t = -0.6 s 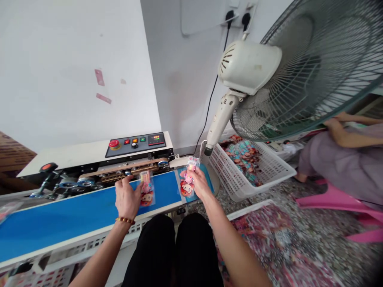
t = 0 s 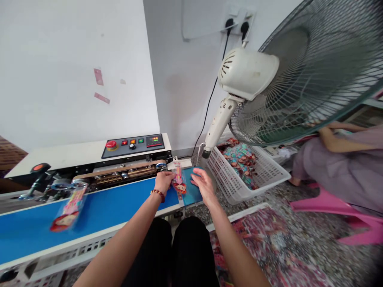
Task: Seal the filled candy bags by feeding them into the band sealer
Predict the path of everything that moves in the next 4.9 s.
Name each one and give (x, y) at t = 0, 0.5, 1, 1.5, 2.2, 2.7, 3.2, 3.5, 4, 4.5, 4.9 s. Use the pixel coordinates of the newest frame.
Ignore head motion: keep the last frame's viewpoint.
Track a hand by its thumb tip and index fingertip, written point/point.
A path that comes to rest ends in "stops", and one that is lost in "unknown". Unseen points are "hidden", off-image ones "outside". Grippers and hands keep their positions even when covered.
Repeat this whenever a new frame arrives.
pink cartoon candy bag: (178, 179) (154, 189) (163, 194) (172, 177) (178, 176) (179, 185) (175, 184) (171, 185) (148, 192) (95, 210) (136, 207)
left hand: (178, 174)/(176, 177) (155, 183)/(151, 185) (162, 188)/(161, 188) (170, 174)/(171, 173) (174, 174)/(174, 173) (175, 177)/(173, 181) (167, 177)/(169, 181) (162, 178)/(164, 183) (141, 182)/(141, 185) (106, 202)/(100, 203) (140, 206)/(141, 199)
right hand: (192, 175)/(193, 171) (206, 192)/(208, 188) (171, 187)/(172, 187) (182, 174)/(182, 176) (184, 170)/(183, 174) (186, 177)/(184, 176) (183, 175)/(180, 176) (177, 175)/(175, 177) (165, 179)/(162, 181) (177, 195)/(174, 198) (139, 194)/(139, 196)

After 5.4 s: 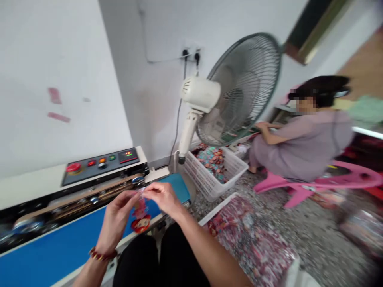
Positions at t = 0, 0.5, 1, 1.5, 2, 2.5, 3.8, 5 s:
pink cartoon candy bag: (140, 213) (151, 210) (159, 199) (165, 199) (166, 202) (164, 194) hidden hidden
stack of pink candy bags: hidden hidden hidden hidden hidden hidden (229, 262) (216, 246)
left hand: (142, 195)/(140, 196) (157, 193)/(150, 195) (153, 189)/(145, 183) (158, 189)/(156, 187) (160, 188)/(156, 187) (156, 190)/(157, 195) unknown
right hand: (142, 193)/(141, 196) (151, 200)/(156, 196) (162, 189)/(163, 191) (164, 197)/(166, 192) (162, 197)/(164, 198) (164, 185)/(166, 187) (238, 258)/(238, 255) (215, 256)/(221, 246)

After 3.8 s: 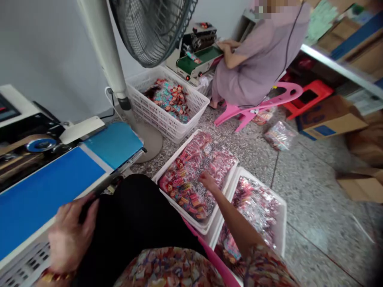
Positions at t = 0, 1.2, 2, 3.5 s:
stack of pink candy bags: (193, 182) (183, 176) (172, 154) (103, 139)
right hand: (199, 177)/(199, 175) (183, 182)/(187, 174) (175, 166)/(173, 144) (98, 136)/(99, 122)

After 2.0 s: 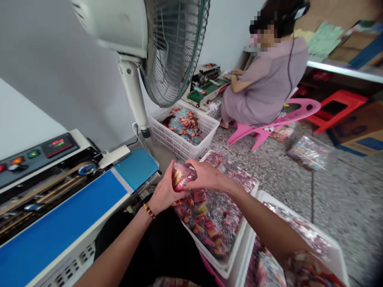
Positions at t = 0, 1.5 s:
stack of pink candy bags: (183, 177) (129, 164)
left hand: (189, 191)/(173, 160) (119, 164)/(121, 167)
right hand: (186, 188)/(184, 167) (126, 161)/(127, 150)

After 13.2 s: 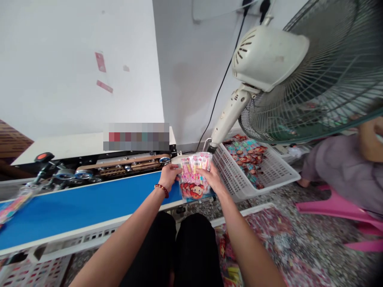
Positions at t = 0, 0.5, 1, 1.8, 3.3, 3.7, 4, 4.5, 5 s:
pink cartoon candy bag: (186, 179) (186, 177) (178, 178) hidden hidden hidden hidden hidden hidden
pink cartoon candy bag: hidden hidden hidden hidden (190, 180) (189, 187) (184, 182) (154, 186) (122, 191)
left hand: (184, 169)/(179, 169) (180, 166)/(178, 167) (172, 169)/(173, 171) unknown

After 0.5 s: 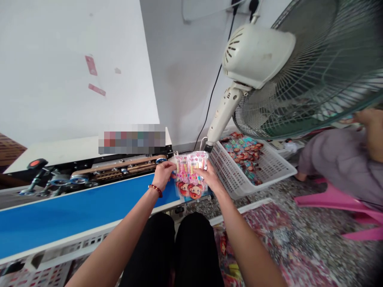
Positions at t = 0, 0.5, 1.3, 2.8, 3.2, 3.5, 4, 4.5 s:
pink cartoon candy bag: hidden hidden hidden (186, 179) (185, 186) (180, 181) (151, 187) (118, 194)
left hand: (176, 166)/(174, 167) (169, 169)/(170, 171) unknown

